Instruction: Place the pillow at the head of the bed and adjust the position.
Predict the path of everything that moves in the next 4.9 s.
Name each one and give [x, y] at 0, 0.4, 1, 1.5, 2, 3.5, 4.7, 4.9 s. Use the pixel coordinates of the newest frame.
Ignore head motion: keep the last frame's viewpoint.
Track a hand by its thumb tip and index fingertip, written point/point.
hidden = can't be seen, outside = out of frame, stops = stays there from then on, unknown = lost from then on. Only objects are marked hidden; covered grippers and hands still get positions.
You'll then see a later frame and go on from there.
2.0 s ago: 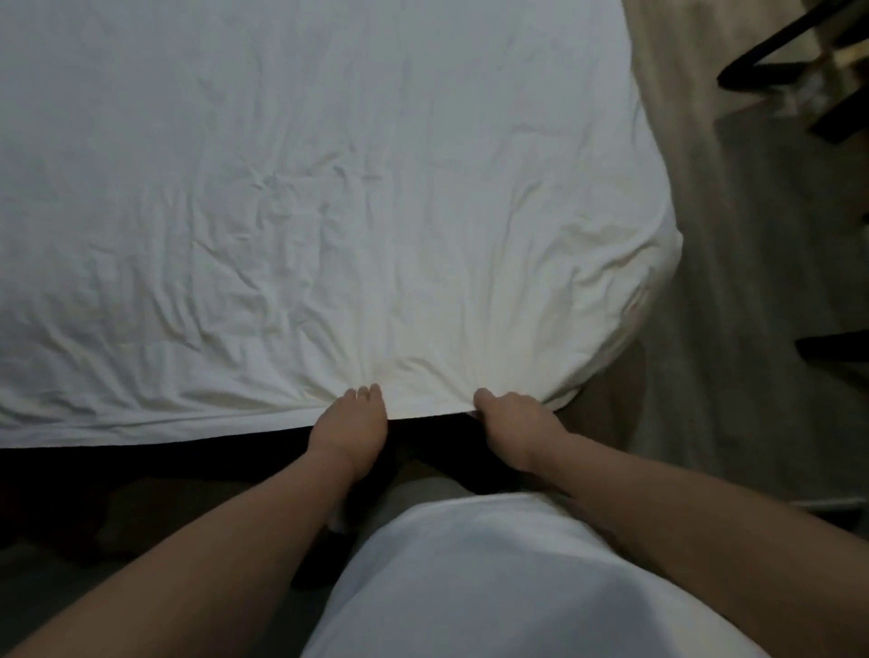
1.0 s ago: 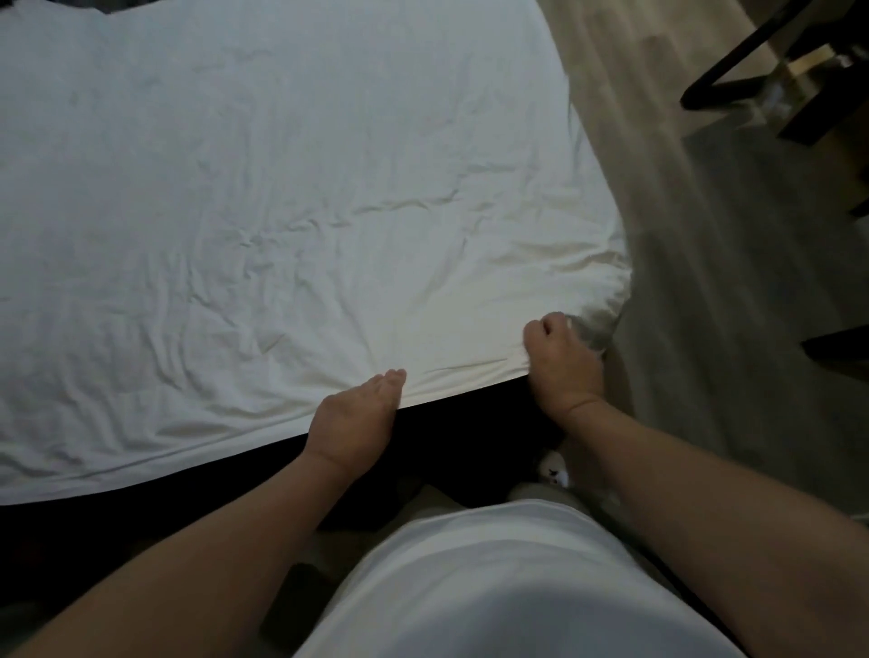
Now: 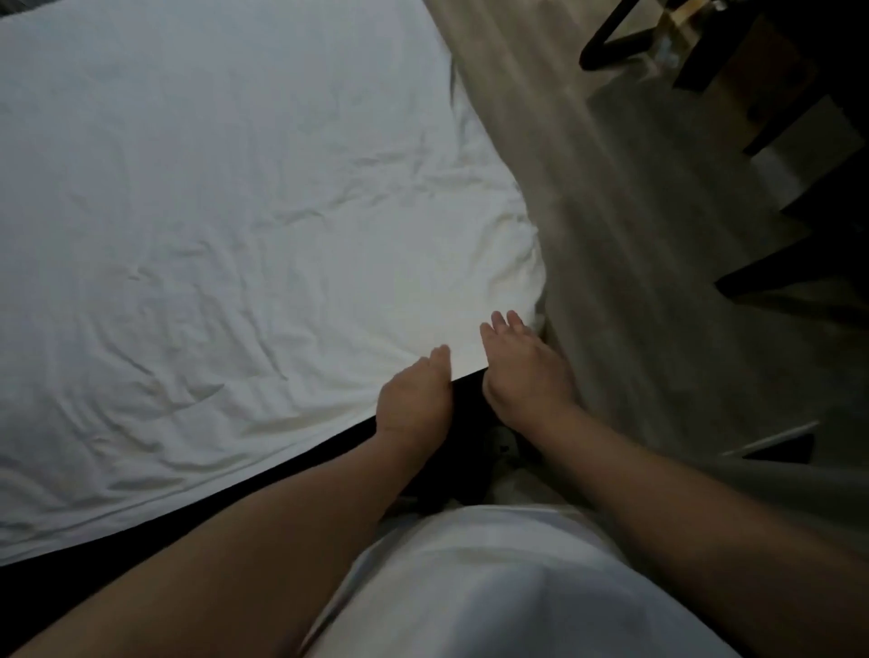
white duvet: [251, 231] [280, 228] [309, 215] [251, 171] [227, 5] outside [177, 173] [177, 173]
left hand: [439, 374]/[440, 338] [427, 383]/[433, 343] [431, 395]/[436, 372] [383, 309]/[387, 306] [291, 111]/[297, 119] outside [244, 231]/[220, 227] [144, 345]/[110, 338]
right hand: [497, 365]/[488, 321] [567, 334]/[568, 306] [639, 341]/[629, 332] [629, 145]/[619, 146] [581, 23]/[569, 40] outside [298, 111]/[282, 123] [202, 200]/[184, 209]

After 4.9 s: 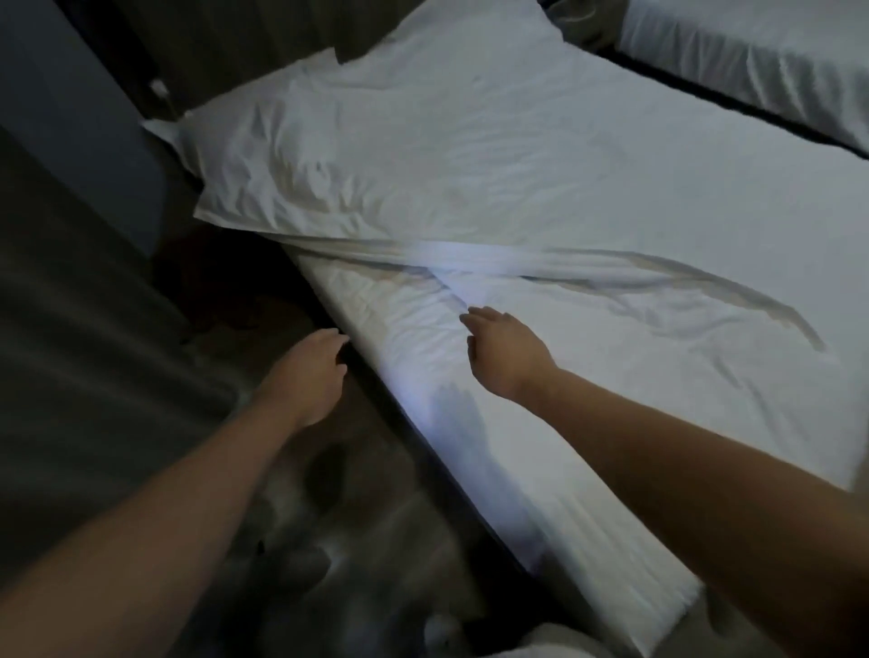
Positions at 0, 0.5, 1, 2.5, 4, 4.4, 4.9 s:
white duvet: [570, 217] [570, 217] [360, 111] [341, 119] [409, 35] [454, 50] [439, 80]
left hand: [341, 364]/[341, 333] [209, 286]/[215, 264] [194, 221]/[203, 210] [248, 181]/[263, 180] outside [353, 34]/[358, 22] [306, 64]/[298, 78]
right hand: [482, 344]/[469, 328] [330, 262]/[325, 252] [288, 203]/[290, 199] [296, 184]/[298, 193] outside [438, 82]/[447, 86] [399, 119]/[413, 116]

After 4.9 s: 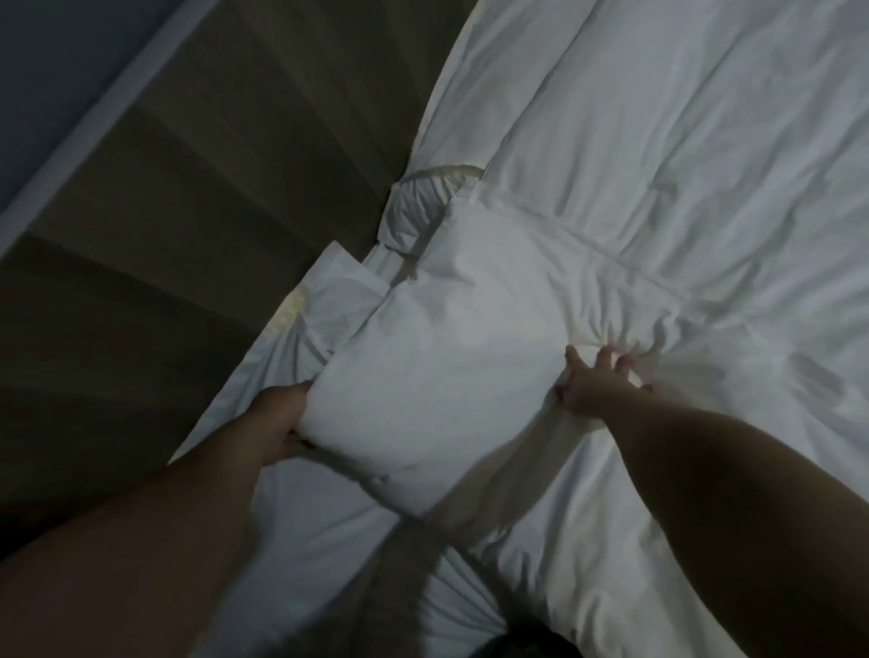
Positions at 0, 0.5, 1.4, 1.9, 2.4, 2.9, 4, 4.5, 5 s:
white duvet: [652, 285] [614, 255] [537, 289] [512, 409] [515, 396] [493, 406] [553, 436] [611, 469] [699, 547]
left hand: [320, 381]/[313, 402] [339, 414]/[337, 411] [265, 387]/[277, 388] [292, 363]/[284, 358] [342, 368]/[359, 333] [365, 374]/[370, 338] [460, 468]/[472, 434] [462, 467]/[473, 435] [612, 583]/[624, 540]
right hand: [559, 384]/[573, 346] [404, 259]/[450, 267] [389, 266]/[430, 256] [280, 434]/[336, 376] [341, 422]/[359, 385] [360, 417]/[382, 386] [467, 487]/[498, 461] [653, 620]/[712, 618] [653, 624]/[709, 615]

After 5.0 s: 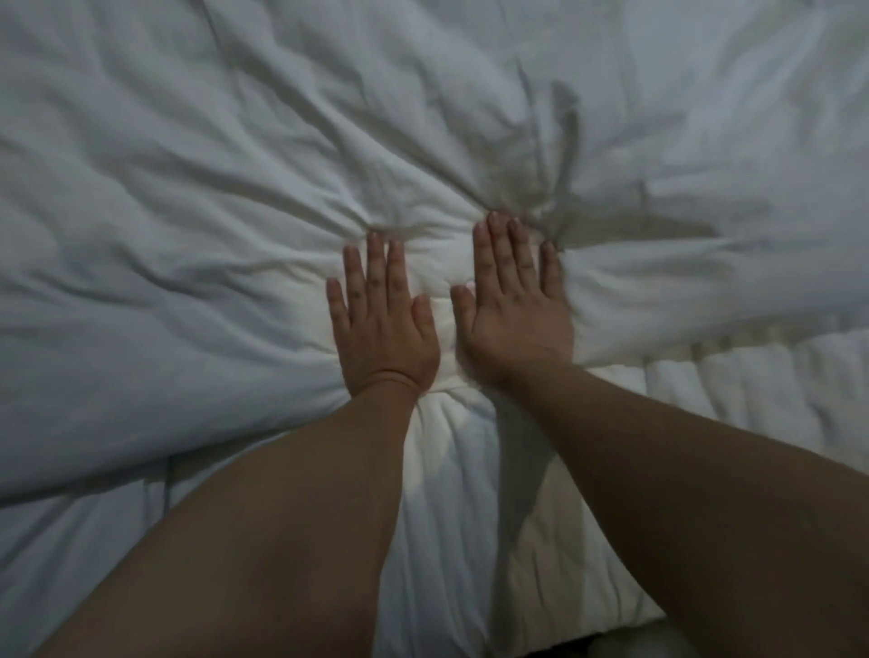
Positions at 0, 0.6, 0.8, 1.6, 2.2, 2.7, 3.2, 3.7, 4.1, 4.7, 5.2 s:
white duvet: [428, 170] [547, 134] [594, 134] [725, 134] [736, 127] [743, 134] [724, 134] [727, 133] [767, 120] outside outside
left hand: [416, 296]/[385, 244] [422, 293]/[382, 243] [625, 247]/[596, 181] [610, 244]/[593, 186] [611, 245]/[593, 188] [622, 236]/[598, 183] [621, 237]/[597, 184] [627, 232]/[604, 175] [752, 217]/[720, 170] [768, 213]/[728, 167] outside
right hand: [464, 285]/[488, 224] [672, 218]/[715, 157] [670, 217]/[712, 155] [824, 194]/outside [825, 193]/outside [815, 200]/[858, 122] [816, 202]/[857, 126] [811, 200]/[854, 125] [811, 199]/[852, 124] outside outside

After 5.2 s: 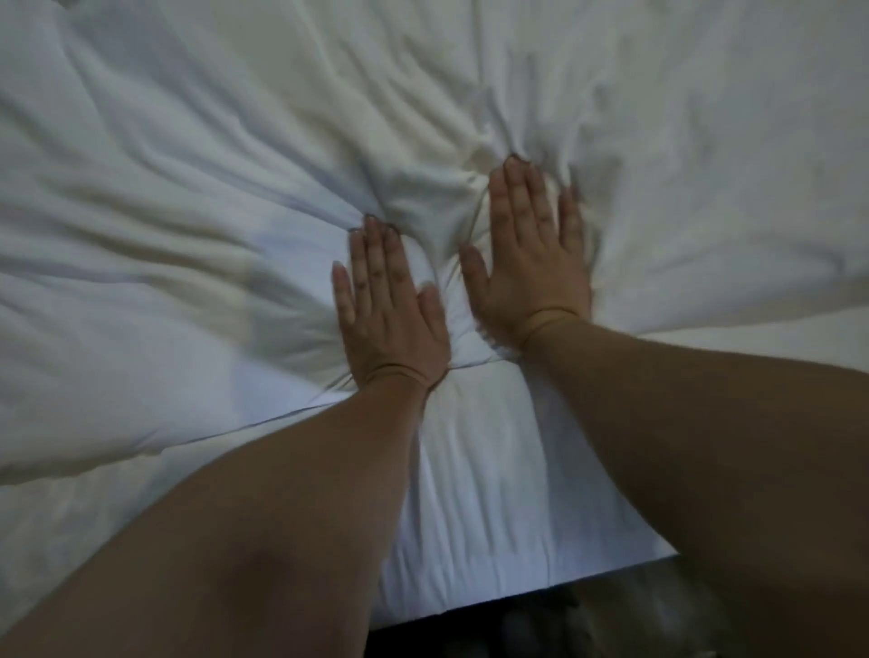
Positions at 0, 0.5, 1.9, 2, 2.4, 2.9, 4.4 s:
white duvet: [414, 176] [550, 112] [782, 44] [798, 37] [868, 28] outside outside
left hand: [422, 285]/[378, 234] [474, 259]/[424, 213] outside outside outside outside outside
right hand: [470, 244]/[505, 172] [749, 176]/[819, 110] outside outside outside outside outside

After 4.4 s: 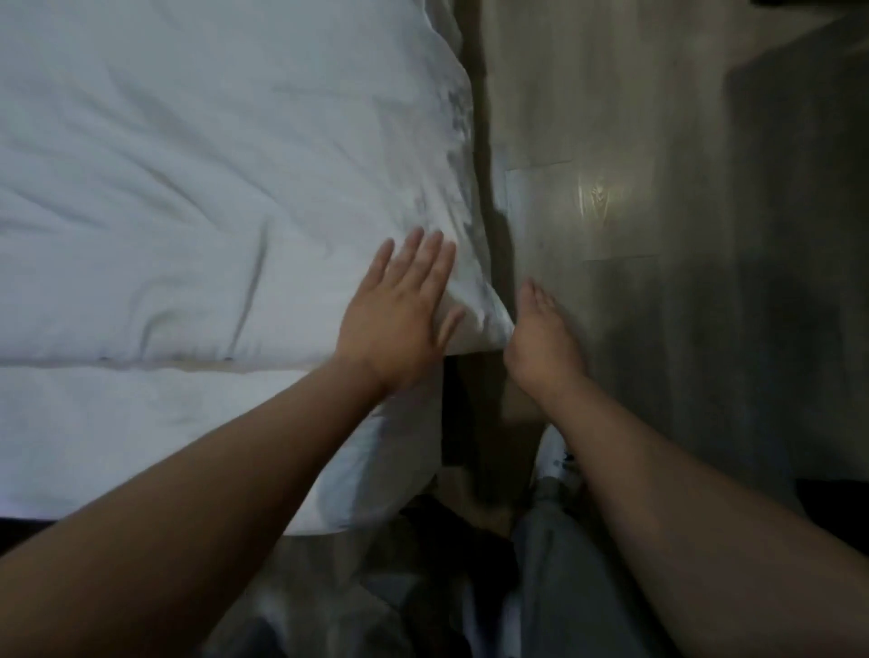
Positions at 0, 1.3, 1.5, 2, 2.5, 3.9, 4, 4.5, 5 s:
white duvet: [231, 183] [248, 223] [246, 216] [174, 207] [121, 240] [10, 228] [5, 231] outside outside
left hand: [459, 304]/[443, 239] [353, 293]/[337, 241] [186, 268]/[148, 236] [174, 279]/[145, 241] [77, 298]/[40, 275] outside outside outside outside
right hand: [516, 330]/[534, 275] [386, 291]/[404, 258] [391, 292]/[413, 260] [235, 294]/[234, 241] [150, 321]/[149, 267] [18, 306]/[11, 263] [20, 309]/[13, 267] [46, 308]/[30, 264] [30, 308]/[25, 263]

